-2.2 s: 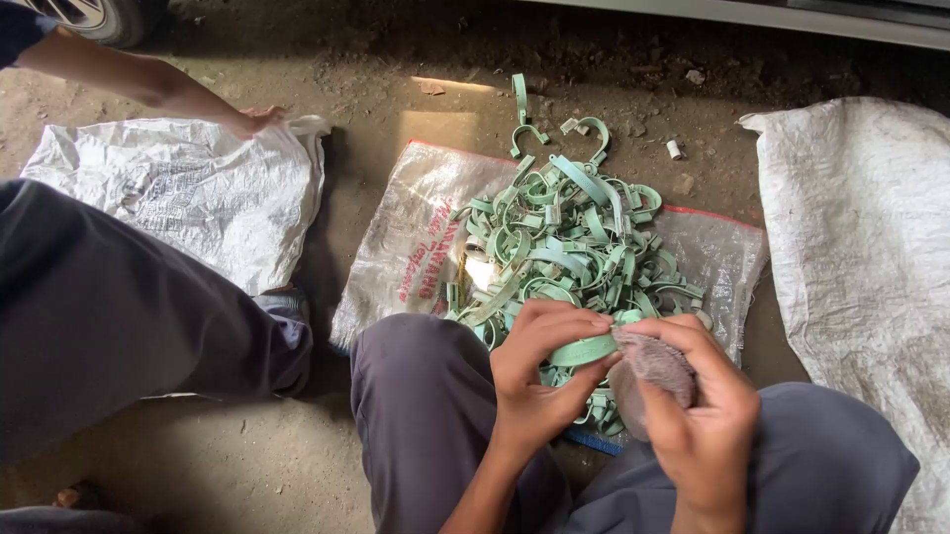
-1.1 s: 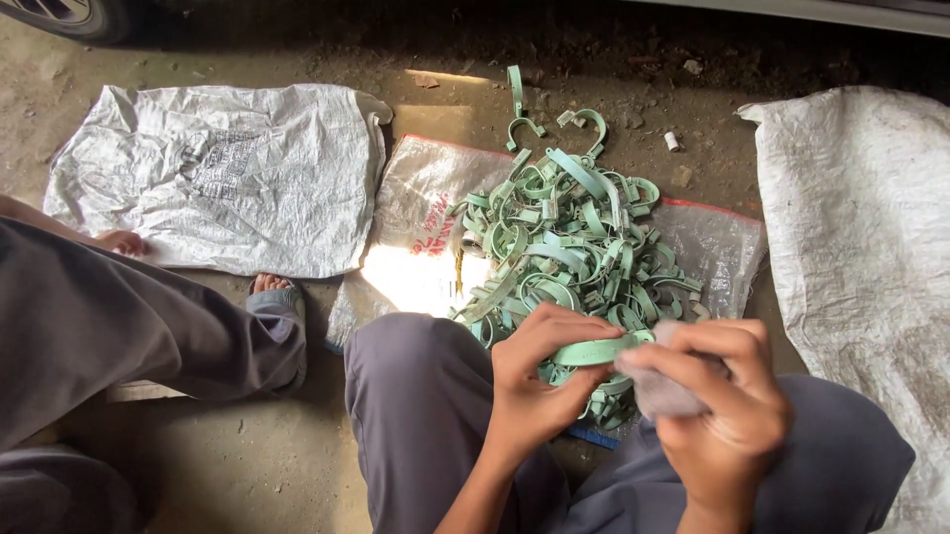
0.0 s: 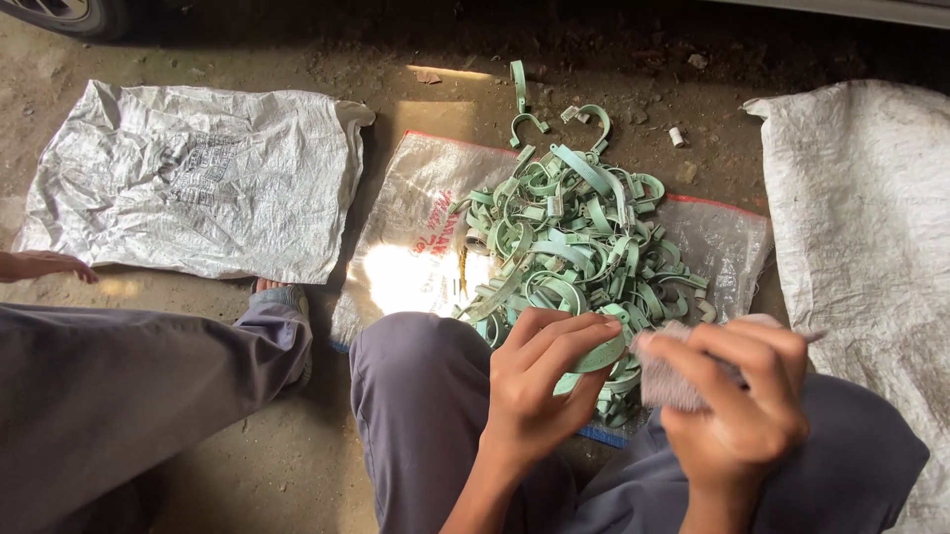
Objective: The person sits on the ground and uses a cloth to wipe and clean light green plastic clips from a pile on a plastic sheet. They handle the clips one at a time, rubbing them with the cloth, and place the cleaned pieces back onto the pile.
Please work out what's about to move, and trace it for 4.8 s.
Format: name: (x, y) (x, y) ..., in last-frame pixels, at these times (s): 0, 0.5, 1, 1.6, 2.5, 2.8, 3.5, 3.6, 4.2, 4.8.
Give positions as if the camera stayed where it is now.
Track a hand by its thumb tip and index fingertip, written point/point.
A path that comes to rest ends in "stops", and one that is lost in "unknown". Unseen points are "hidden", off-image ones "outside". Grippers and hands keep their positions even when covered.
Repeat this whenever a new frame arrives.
light green plastic clip: (598, 355) (604, 345) (604, 339) (603, 337) (603, 327) (609, 332) (591, 341) (584, 335) (580, 303) (588, 310)
pinkish-brown cloth: (675, 374) (671, 356) (672, 343) (691, 350) (675, 335) (674, 327) (726, 341) (744, 362) (662, 367) (669, 377)
left hand: (591, 349)/(615, 328) (598, 339)/(619, 321) (618, 332)/(621, 318) (624, 332)/(620, 317) (613, 323)/(618, 306) (623, 331)/(623, 313) (628, 348)/(616, 322) (604, 351)/(594, 322) (597, 315)/(596, 303) (605, 316)/(609, 301)
right hand: (691, 355)/(648, 335) (689, 319)/(643, 319) (684, 305)/(643, 304) (691, 310)/(666, 310) (710, 338)/(657, 301) (709, 320)/(650, 298) (736, 323)/(706, 300) (724, 320)/(743, 315) (635, 347)/(639, 323) (635, 334)/(645, 331)

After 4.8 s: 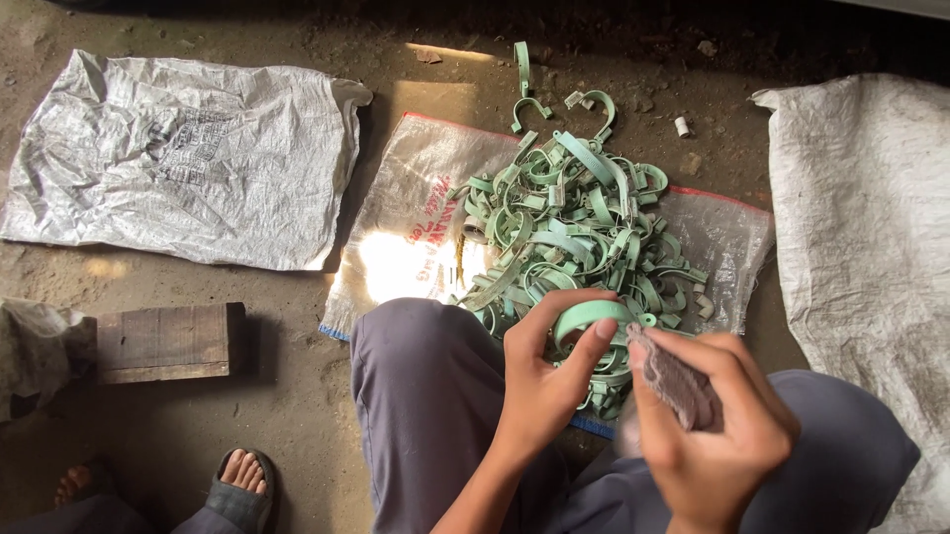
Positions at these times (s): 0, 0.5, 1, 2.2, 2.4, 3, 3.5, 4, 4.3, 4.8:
light green plastic clip: (591, 311) (575, 316) (577, 316) (620, 370) (622, 367) (626, 371) (599, 349) (589, 348) (561, 352) (567, 334)
pinkish-brown cloth: (675, 386) (674, 358) (657, 345) (681, 348) (683, 343) (668, 332) (701, 360) (673, 393) (654, 395) (677, 418)
left hand: (609, 319)/(614, 303) (592, 326)/(590, 298) (591, 322)/(587, 299) (644, 373)/(638, 349) (644, 368)/(639, 345) (652, 375)/(650, 353) (615, 361)/(610, 338) (612, 358)/(595, 281) (609, 404)/(558, 250) (603, 382)/(603, 288)
right hand: (640, 339)/(651, 336) (648, 316)/(660, 317) (634, 310)/(640, 314) (653, 311)/(659, 303) (646, 309)/(657, 296) (647, 311)/(657, 291) (682, 330)/(687, 327) (664, 346)/(649, 338) (661, 369)/(665, 357) (663, 393)/(654, 379)

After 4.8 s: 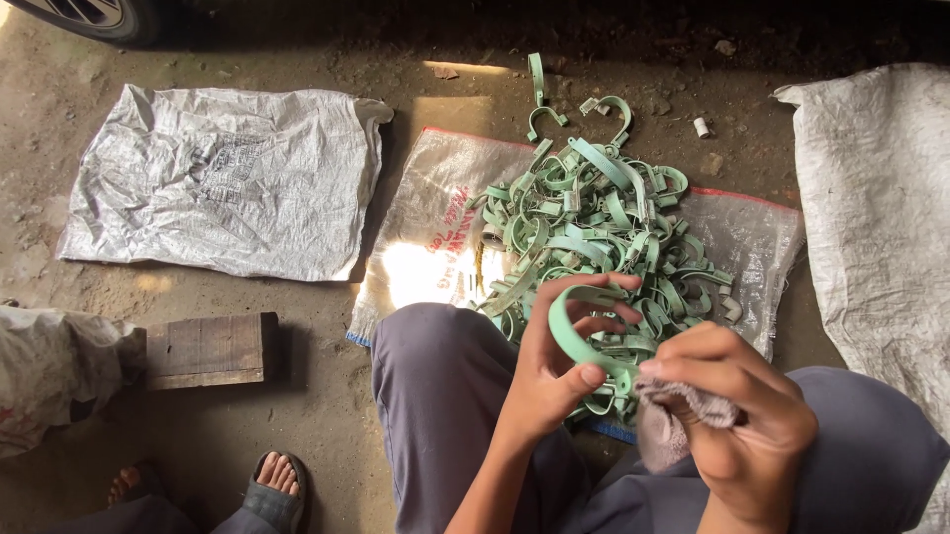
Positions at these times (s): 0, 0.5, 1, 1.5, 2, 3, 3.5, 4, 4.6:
light green plastic clip: (567, 329) (621, 323) (653, 351) (659, 385) (633, 380) (652, 392) (635, 347) (615, 321) (677, 271)
pinkish-brown cloth: (680, 411) (674, 399) (710, 401) (741, 389) (673, 449) (710, 384) (734, 418) (702, 427) (706, 408)
left hand: (598, 373)/(603, 286) (612, 356)/(649, 266) (643, 383)/(667, 288) (665, 430)/(689, 306) (653, 391)/(672, 326) (630, 381)/(684, 331) (607, 373)/(670, 325) (591, 329)/(603, 284) (620, 306)/(651, 316)
right hand: (665, 387)/(656, 373) (665, 365)/(639, 372) (680, 362)/(681, 362) (702, 345)/(717, 342) (618, 445)/(624, 422) (691, 345)/(672, 338) (771, 447)/(772, 409) (697, 372)/(677, 362) (750, 322)/(735, 316)

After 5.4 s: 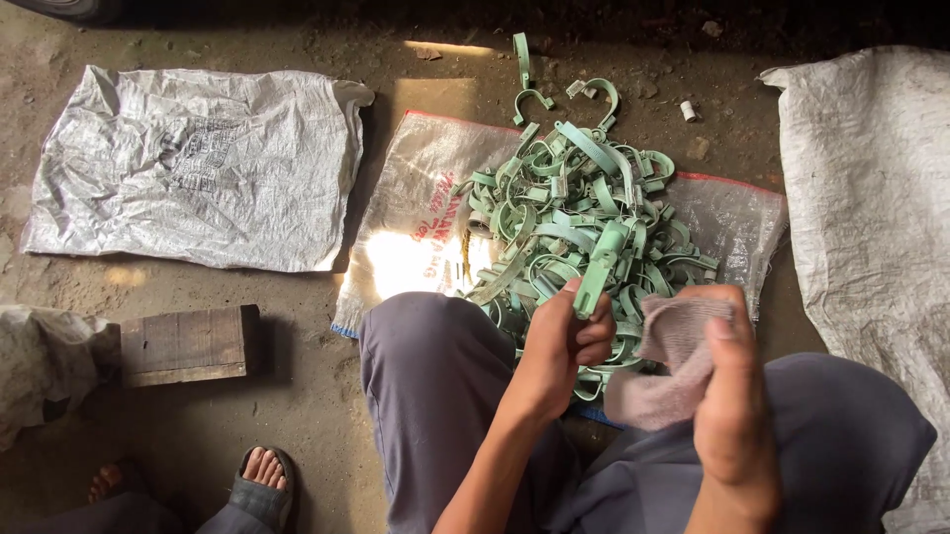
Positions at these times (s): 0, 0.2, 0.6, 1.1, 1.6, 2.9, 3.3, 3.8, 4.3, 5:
light green plastic clip: (600, 267) (609, 267) (602, 245) (598, 240) (622, 250) (658, 252) (644, 255) (622, 297) (627, 344) (587, 270)
pinkish-brown cloth: (668, 359) (659, 325) (595, 304) (601, 329) (620, 336) (643, 272) (611, 277) (611, 279) (699, 278) (642, 300)
left hand: (585, 283)/(591, 318) (586, 283)/(602, 321) (577, 291)/(598, 310) (563, 279)/(569, 321) (574, 297)/(596, 337) (645, 344)/(605, 300) (617, 328)/(628, 309) (603, 330)/(620, 324) (609, 356)/(619, 337) (612, 342)/(612, 325)
right hand: (716, 326)/(671, 313) (676, 305)/(667, 292) (587, 320)/(566, 288) (595, 300)/(579, 287) (607, 293)/(602, 282) (642, 273)/(642, 274) (618, 277)/(617, 278) (599, 273)/(596, 289) (711, 236)/(707, 267) (638, 299)/(629, 299)

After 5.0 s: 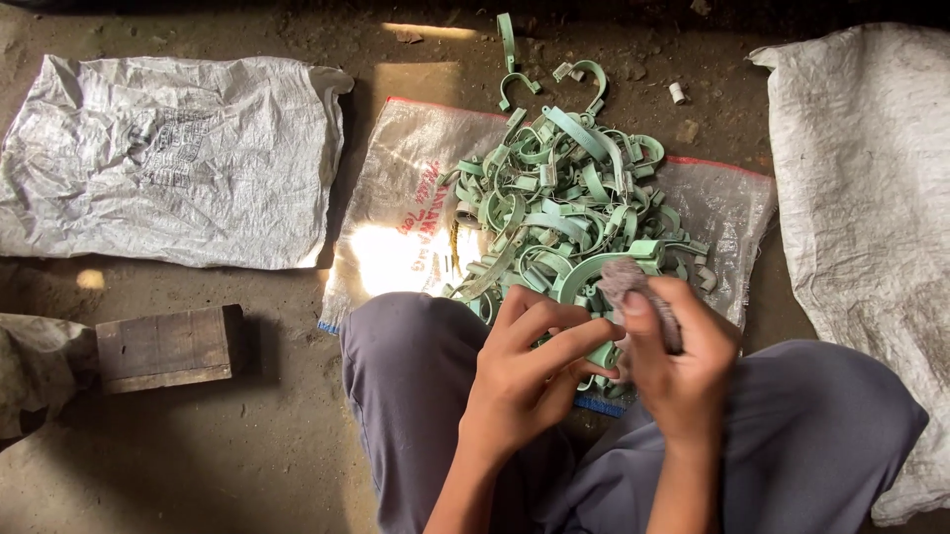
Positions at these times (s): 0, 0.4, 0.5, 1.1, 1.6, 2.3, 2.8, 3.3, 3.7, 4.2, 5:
light green plastic clip: (582, 274) (582, 258) (580, 254) (660, 286) (636, 309) (621, 314) (627, 303) (620, 294) (627, 298) stops
pinkish-brown cloth: (638, 301) (617, 289) (661, 291) (687, 380) (672, 384) (718, 339) (674, 336) (640, 322) (656, 354) (693, 334) (671, 343)
left hand: (609, 350)/(609, 333) (593, 330)/(615, 326) (588, 328)/(614, 329) (561, 349)/(629, 319) (652, 393)/(614, 262) (641, 384)/(584, 240) (639, 360)/(587, 230) (637, 351)/(584, 229) (637, 361)/(596, 251) (644, 350)/(603, 252) (635, 363)/(608, 257)
right hand: (634, 301)/(624, 300) (604, 277)/(606, 307) (660, 259)/(644, 288) (773, 339)/(700, 337) (703, 384)/(653, 363) (742, 315)/(670, 332) (673, 354)/(656, 349) (663, 309)/(634, 309) (690, 334)/(640, 337) (708, 327)/(659, 333) (686, 330)/(628, 340)

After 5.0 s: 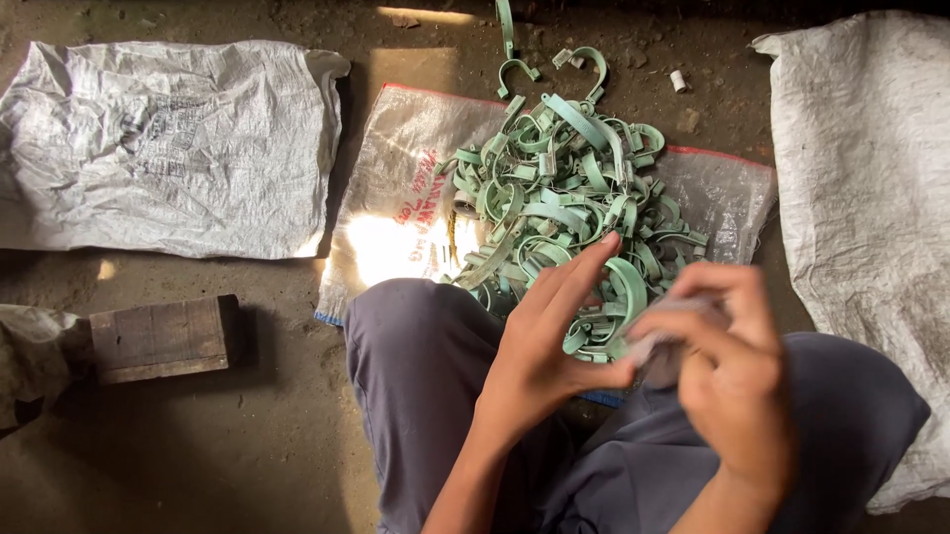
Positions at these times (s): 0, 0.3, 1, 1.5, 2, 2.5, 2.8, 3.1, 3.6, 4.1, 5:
light green plastic clip: (632, 294) (640, 302) (591, 291) (615, 285) (605, 322) (574, 317) (567, 315) (599, 313) (560, 290) (554, 307) (553, 315)
pinkish-brown cloth: (675, 334) (677, 333) (703, 371) (665, 380) (661, 380) (724, 418) (662, 387) (648, 333) (660, 319) (636, 311) (668, 290)
left hand: (639, 354)/(612, 246) (648, 377)/(620, 250) (552, 377)/(604, 248) (614, 389)/(614, 238) (607, 340)/(611, 304) (548, 322)/(560, 297) (528, 322)/(545, 297) (579, 300)/(586, 295) (562, 285)/(555, 284) (569, 304)/(548, 301) (526, 311)/(534, 293)
right hand: (691, 321)/(631, 330) (717, 332)/(673, 336) (741, 345)/(716, 334) (650, 356)/(646, 340) (659, 341)/(638, 336) (751, 373)/(721, 360) (669, 347)/(637, 359) (671, 291)/(662, 267) (657, 298)/(672, 269) (655, 295)/(620, 298) (653, 296)/(653, 304)

